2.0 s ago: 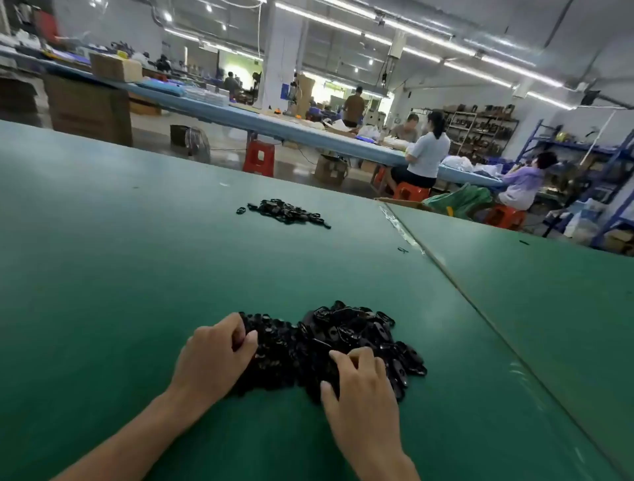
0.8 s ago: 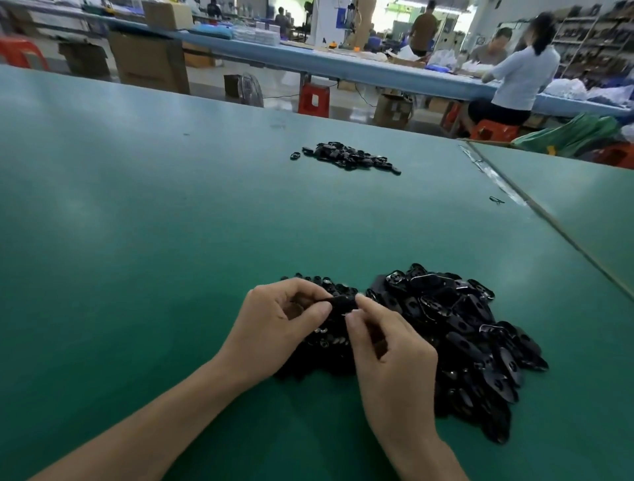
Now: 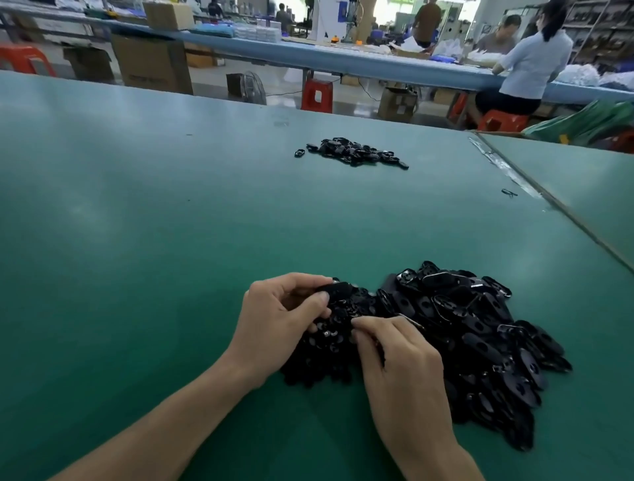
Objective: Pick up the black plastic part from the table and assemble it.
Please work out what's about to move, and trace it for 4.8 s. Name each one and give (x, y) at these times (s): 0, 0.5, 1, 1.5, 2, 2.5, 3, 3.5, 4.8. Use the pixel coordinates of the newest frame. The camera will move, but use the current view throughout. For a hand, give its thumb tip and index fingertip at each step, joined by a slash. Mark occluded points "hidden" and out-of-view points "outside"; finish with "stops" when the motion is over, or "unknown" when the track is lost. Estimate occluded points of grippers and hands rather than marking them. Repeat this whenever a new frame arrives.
black oval plastic part: (335, 292) (343, 293) (344, 303) (355, 315) (350, 322) (347, 325) (340, 317) (348, 318) (351, 326)
left hand: (325, 297)/(334, 287) (330, 292)/(335, 290) (336, 312)/(338, 295) (345, 321)/(352, 306) (348, 324)/(356, 311) (350, 326)/(360, 311) (347, 314)/(353, 305) (349, 322)/(353, 302) (351, 326)/(358, 310)
right hand: (357, 332)/(354, 321) (360, 323)/(356, 314) (365, 321)/(366, 304) (359, 322)/(373, 306) (358, 326)/(365, 308) (357, 325)/(360, 304) (356, 326)/(350, 303) (358, 325)/(357, 312) (358, 326)/(358, 327)

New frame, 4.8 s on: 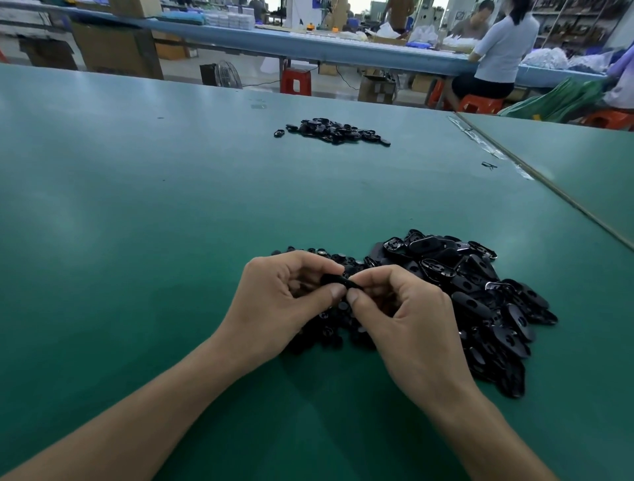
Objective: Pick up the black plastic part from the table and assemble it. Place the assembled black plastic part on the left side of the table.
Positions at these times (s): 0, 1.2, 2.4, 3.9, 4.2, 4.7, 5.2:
black oval plastic part: (340, 282) (248, 221) (241, 223) stops
black oval plastic part: hidden hidden (314, 255) (330, 249) (341, 254) (344, 259) (351, 260)
small round black insert: hidden hidden hidden (353, 234) (361, 254) (362, 258) hidden
left hand: (340, 291)/(346, 272) (245, 217)/(237, 218) (308, 258)/(302, 263) (324, 246)/(325, 237) (337, 256)/(337, 242) (344, 265)/(350, 232) (354, 266)/(360, 251)
right hand: (347, 289)/(347, 289) (417, 271)/(410, 263) (338, 305)/(347, 295) (354, 235)/(349, 226) (361, 258)/(363, 259) stops

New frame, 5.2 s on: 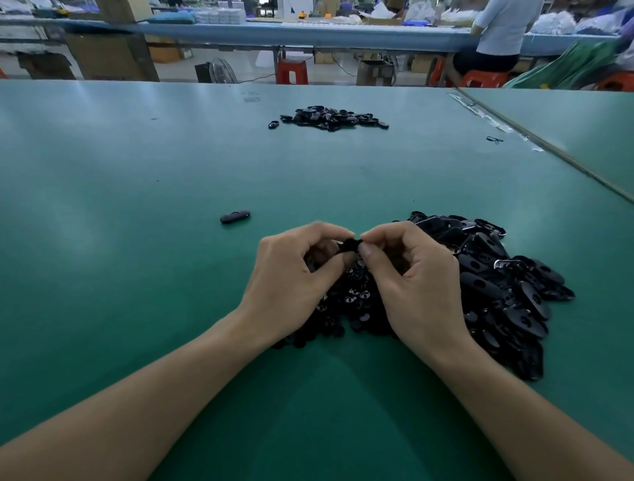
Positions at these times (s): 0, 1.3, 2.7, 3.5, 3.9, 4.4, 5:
black oval plastic part: (348, 246) (337, 243) (346, 251) (258, 199) (235, 221) (220, 231) (220, 231)
black oval plastic part: hidden hidden hidden hidden hidden (369, 244) (338, 243)
left hand: (352, 252)/(357, 236) (346, 249)/(342, 234) (352, 259)/(346, 236) (257, 195)/(255, 184) (242, 214)/(238, 207) (311, 212)/(311, 207) (332, 233)/(334, 224)
right hand: (362, 244)/(362, 242) (352, 249)/(342, 240) (357, 255)/(358, 252) (380, 260)/(393, 259) (407, 247)/(407, 259) (374, 243)/(364, 241) (353, 263)/(358, 252)

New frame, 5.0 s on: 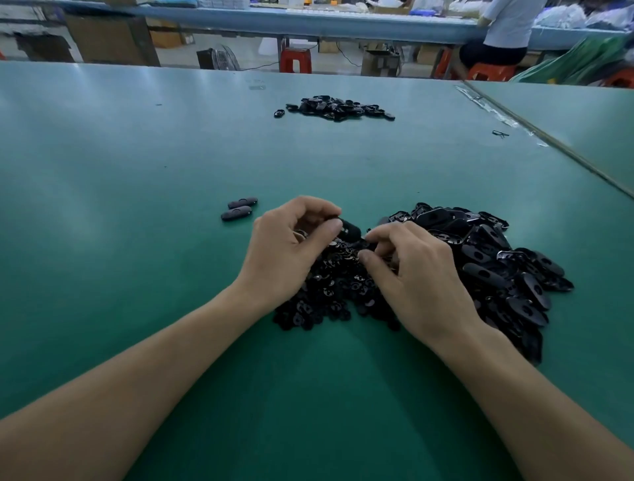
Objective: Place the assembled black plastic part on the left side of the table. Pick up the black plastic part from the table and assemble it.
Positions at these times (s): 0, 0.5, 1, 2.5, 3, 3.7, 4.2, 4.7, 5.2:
black oval plastic part: (346, 230) (321, 209) (339, 222) (348, 231) (349, 230) (347, 227) (341, 228) (342, 233) (333, 228)
left hand: (340, 221)/(343, 211) (315, 207)/(318, 197) (333, 221)/(340, 214) (342, 236)/(349, 219) (343, 236)/(349, 218) (348, 235)/(356, 219) (342, 234)/(345, 208) (347, 243)/(342, 229) (347, 235)/(337, 221)
right hand: (360, 251)/(365, 240) (353, 251)/(356, 254) (368, 239)/(367, 247) (358, 233)/(359, 227) (364, 230)/(365, 228) (358, 231)/(358, 227) (353, 234)/(354, 231) (352, 236)/(354, 234) (353, 238)/(343, 220)

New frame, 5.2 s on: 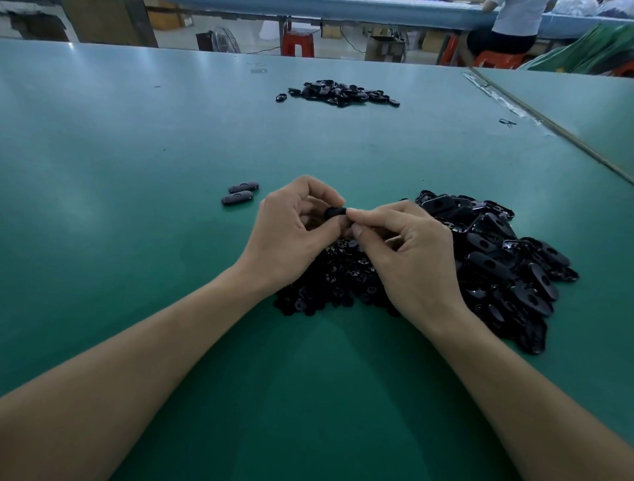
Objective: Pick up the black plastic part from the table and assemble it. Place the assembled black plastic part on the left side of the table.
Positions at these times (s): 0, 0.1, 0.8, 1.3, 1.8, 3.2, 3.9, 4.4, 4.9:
black oval plastic part: (337, 213) (346, 216) (351, 220) (348, 223) (334, 211) (270, 206) hidden hidden hidden
black oval plastic part: hidden hidden hidden hidden hidden hidden (396, 226) (397, 226) (382, 216)
left hand: (351, 221)/(341, 205) (349, 224)/(344, 204) (351, 229)/(352, 207) (349, 231)/(347, 210) (331, 206)/(334, 197) (290, 191)/(288, 184) (348, 220)/(340, 226) (347, 222)/(339, 229) (360, 222)/(350, 212)
right hand: (357, 224)/(348, 205) (358, 221)/(355, 196) (357, 225)/(362, 220) (359, 226)/(359, 225) (388, 219)/(386, 213) (401, 227)/(411, 227) (403, 232)/(413, 221) (404, 225)/(406, 218) (408, 209)/(392, 194)

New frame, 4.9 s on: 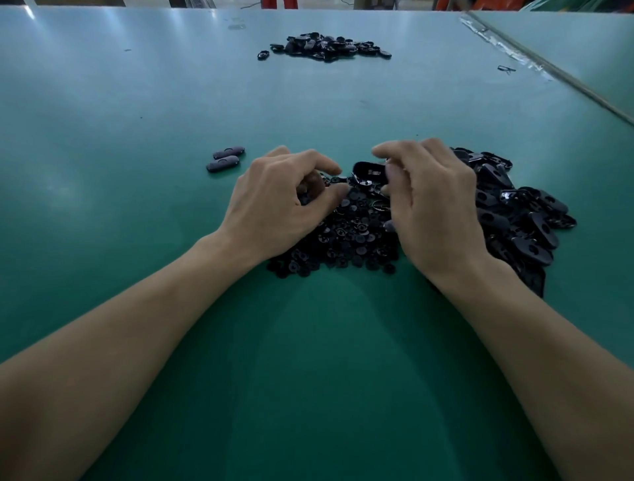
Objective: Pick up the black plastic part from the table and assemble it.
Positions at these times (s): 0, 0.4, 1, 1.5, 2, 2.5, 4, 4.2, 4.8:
black oval plastic part: (371, 174) (339, 180) (345, 180) (321, 158) (322, 156) (320, 157) (337, 166) stops
left hand: (347, 180)/(338, 170) (339, 178)/(335, 173) (337, 184)/(336, 171) (314, 156)/(320, 151) (322, 155)/(315, 161) (316, 157)/(324, 126) (322, 165)/(329, 141) (342, 182)/(345, 144) (334, 167)/(335, 150)
right hand: (397, 164)/(380, 149) (353, 173)/(350, 163) (357, 182)/(352, 158) (337, 208)/(337, 200) (344, 197)/(346, 203) (358, 186)/(364, 196) (356, 170)/(361, 164) (355, 169)/(360, 163) (352, 172)/(349, 168)

